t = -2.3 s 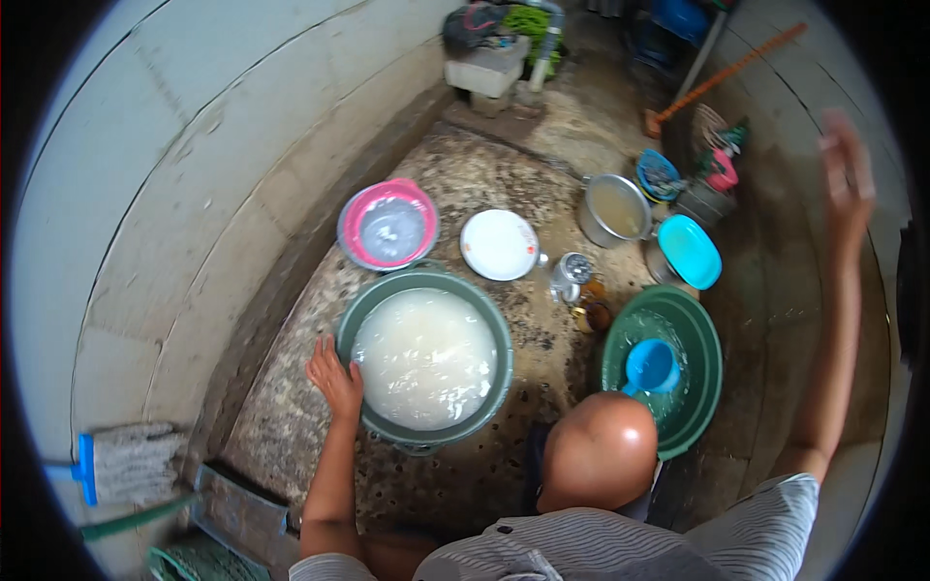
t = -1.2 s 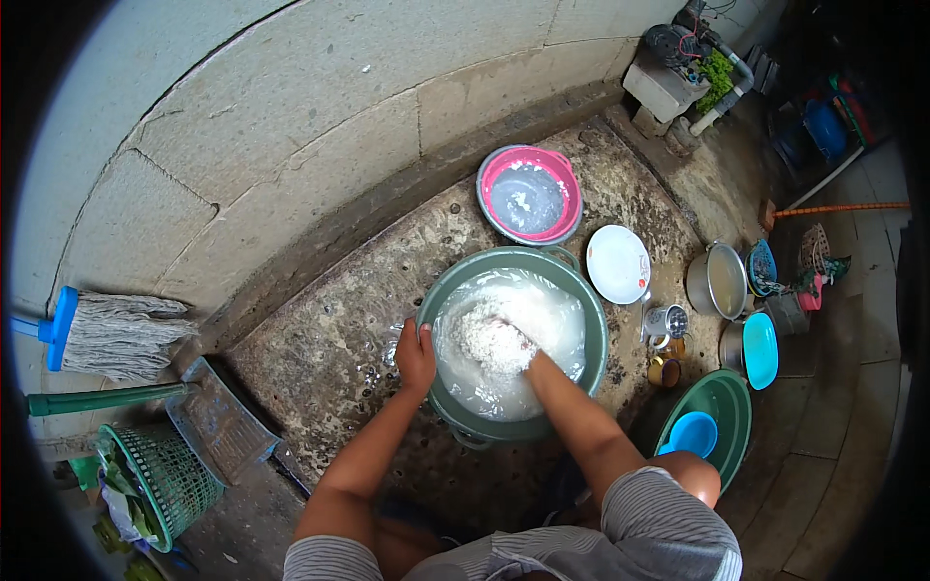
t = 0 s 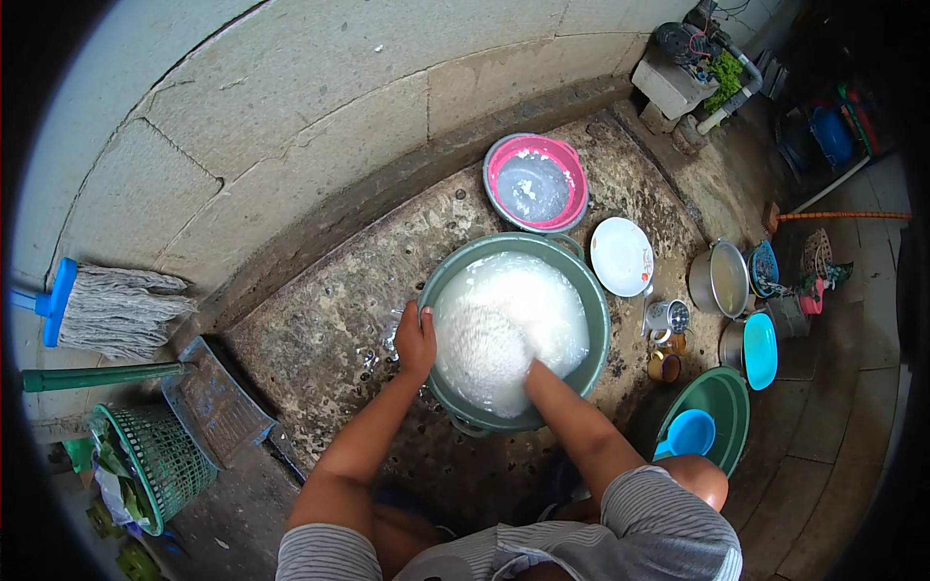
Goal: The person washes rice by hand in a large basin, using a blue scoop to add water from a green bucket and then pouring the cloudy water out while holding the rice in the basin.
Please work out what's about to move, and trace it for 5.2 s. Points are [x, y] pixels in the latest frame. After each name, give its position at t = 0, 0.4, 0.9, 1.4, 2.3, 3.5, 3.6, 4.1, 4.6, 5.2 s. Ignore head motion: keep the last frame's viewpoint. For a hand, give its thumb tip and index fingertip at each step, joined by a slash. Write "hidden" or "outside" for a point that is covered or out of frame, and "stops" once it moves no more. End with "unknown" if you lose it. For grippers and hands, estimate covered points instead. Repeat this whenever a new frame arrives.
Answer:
right hand: [502, 311]/[472, 316] [509, 311]/[504, 303] [474, 294]/[464, 294] [462, 345]/[452, 327] [511, 337]/[503, 344] [490, 323]/[483, 318] [492, 320]/[480, 318] [505, 304]/[498, 312] [474, 300]/[479, 285] [487, 307]/[460, 307]

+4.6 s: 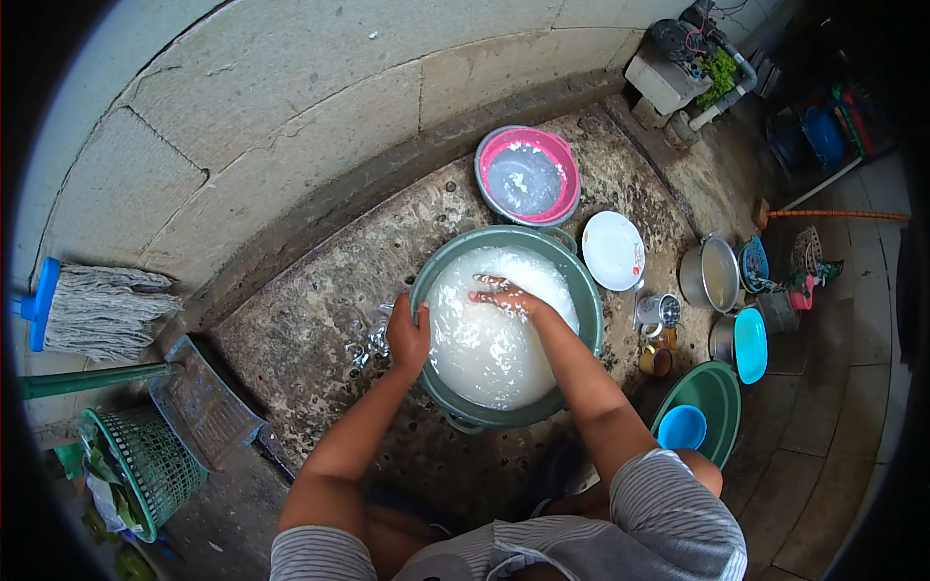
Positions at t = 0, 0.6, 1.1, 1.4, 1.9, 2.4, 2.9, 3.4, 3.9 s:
right hand: [472, 293]/[476, 277] [485, 300]/[457, 299] [531, 289]/[527, 311] [513, 332]/[510, 343] [498, 305]/[470, 306] [520, 299]/[533, 294] [513, 312]/[484, 319] [505, 299]/[513, 291] [481, 309]/[474, 313]

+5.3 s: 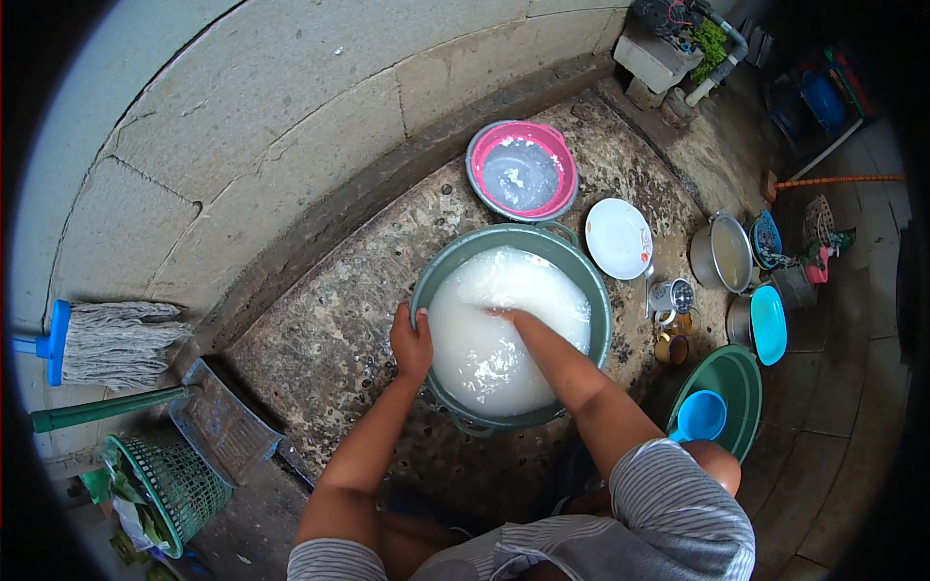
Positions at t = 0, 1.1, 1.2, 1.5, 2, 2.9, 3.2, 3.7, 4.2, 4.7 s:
right hand: [459, 308]/[455, 318] [529, 327]/[539, 318] [518, 328]/[528, 323] [510, 314]/[489, 329] [496, 304]/[499, 302] [481, 329]/[457, 333] [492, 355]/[483, 339] [513, 304]/[512, 288] [515, 351]/[506, 322] [547, 317]/[558, 306]

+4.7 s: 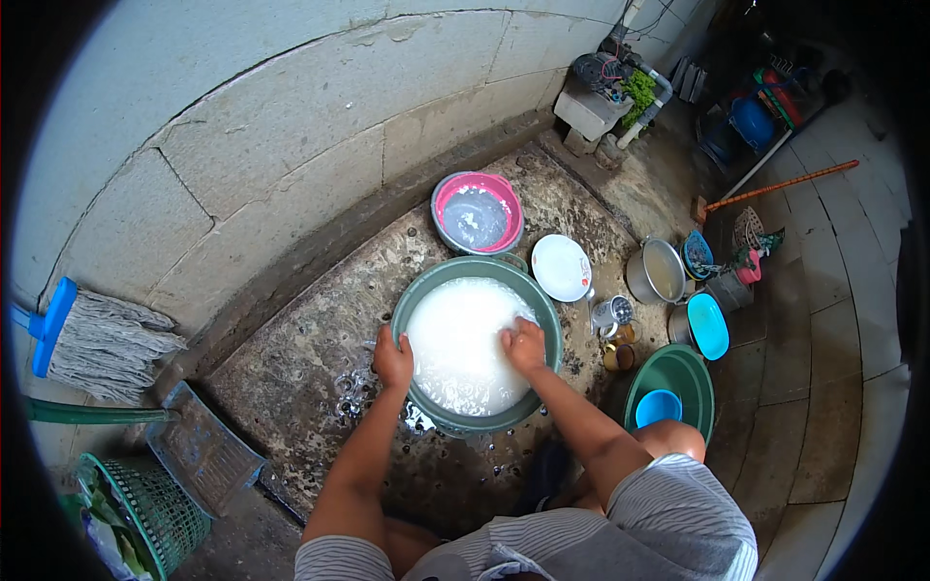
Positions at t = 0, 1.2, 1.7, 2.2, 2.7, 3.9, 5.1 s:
large grey-green basin of rice: [477, 344] [476, 342] [467, 344] [461, 345] [452, 347] [447, 347] [444, 346]
left hand: [403, 335]/[393, 330] [400, 334]/[387, 327] [379, 333]/[378, 332] [365, 335]/[365, 336] [361, 336]/[359, 340] stops
right hand: [502, 338]/[511, 329] [548, 341]/[558, 337] [547, 326]/[557, 343] [544, 316]/[553, 338] [541, 313]/[550, 335] [534, 313]/[543, 338] [526, 312]/[535, 336]

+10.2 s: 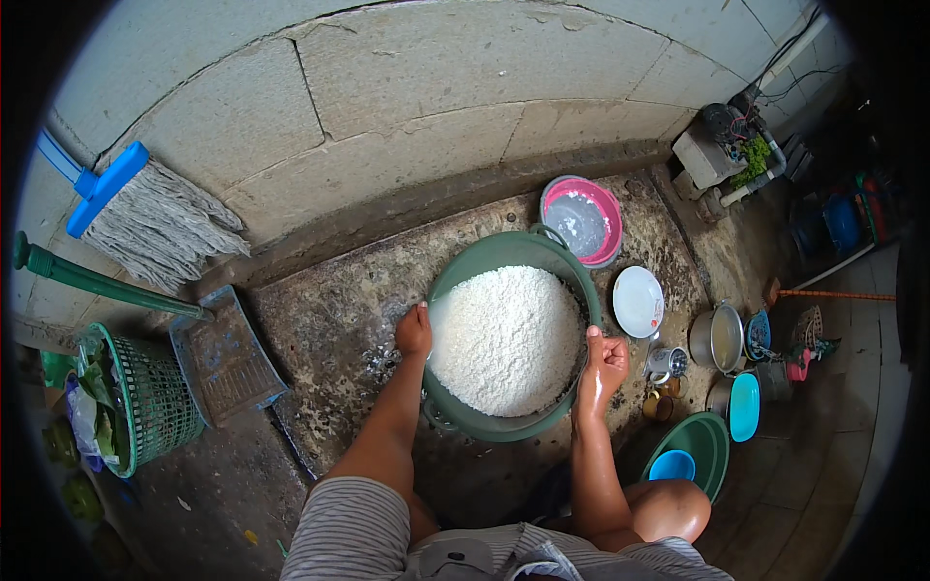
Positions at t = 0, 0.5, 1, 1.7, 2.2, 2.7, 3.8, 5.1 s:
large grey-green basin of rice: [513, 336] [512, 338] [534, 342] [559, 351] stops
blue plastic water scoop: [671, 469] [671, 469] [671, 469] [671, 469] [671, 469] [671, 469] [652, 446] [689, 381]
left hand: [422, 304]/[424, 311] [423, 306]/[423, 313] [460, 304]/[453, 306] [457, 311]/[446, 302] [452, 305]/[443, 296] [454, 315]/[447, 304] [443, 344]/[431, 335] [468, 343]/[458, 336]
right hand: [596, 329]/[597, 353] [597, 330]/[597, 354] [608, 362]/[618, 362] [743, 512]/[754, 507] unknown

